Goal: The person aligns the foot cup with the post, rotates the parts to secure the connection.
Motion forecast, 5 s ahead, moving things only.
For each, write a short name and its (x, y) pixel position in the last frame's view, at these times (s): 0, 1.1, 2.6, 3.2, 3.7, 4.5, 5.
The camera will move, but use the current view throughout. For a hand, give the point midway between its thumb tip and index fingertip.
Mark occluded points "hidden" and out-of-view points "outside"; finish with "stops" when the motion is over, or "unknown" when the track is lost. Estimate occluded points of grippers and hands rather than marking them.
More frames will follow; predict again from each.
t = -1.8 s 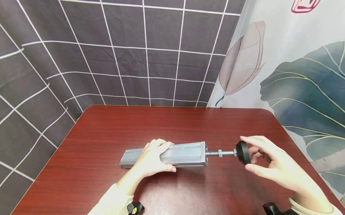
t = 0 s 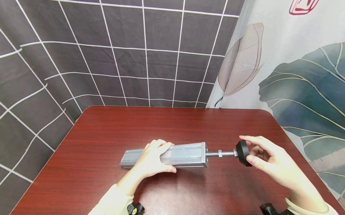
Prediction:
right hand: (248, 149) (248, 153) (248, 156) (248, 152) (246, 161) (248, 151) (247, 165)

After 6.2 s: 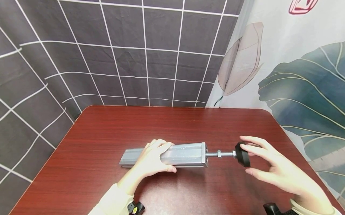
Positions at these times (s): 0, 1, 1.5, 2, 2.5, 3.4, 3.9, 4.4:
right hand: (246, 163) (246, 152) (247, 163) (246, 154) (247, 151) (244, 150) stops

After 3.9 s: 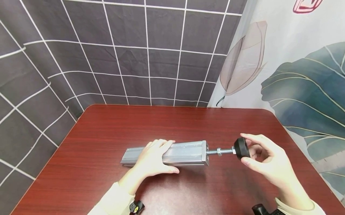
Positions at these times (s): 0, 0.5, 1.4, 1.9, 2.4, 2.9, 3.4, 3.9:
right hand: (245, 149) (246, 149) (247, 153) (248, 155) (249, 150) (248, 161) (245, 155) (245, 147)

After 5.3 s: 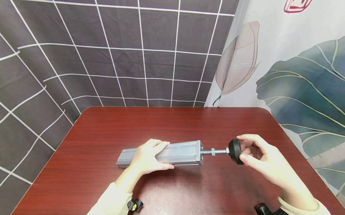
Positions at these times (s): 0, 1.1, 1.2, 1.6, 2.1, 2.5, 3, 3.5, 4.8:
right hand: (243, 149) (239, 156) (239, 154) (239, 150) (244, 160) (238, 155) (238, 146) (242, 161) (241, 159)

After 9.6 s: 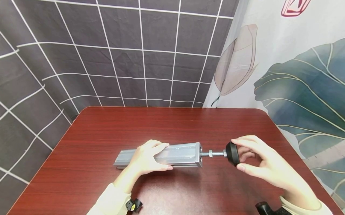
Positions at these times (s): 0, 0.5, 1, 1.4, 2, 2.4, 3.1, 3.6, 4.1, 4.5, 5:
right hand: (239, 156) (240, 152) (238, 160) (239, 153) (238, 161) (240, 153) (242, 164) (237, 152) (237, 159) (233, 159) (233, 151)

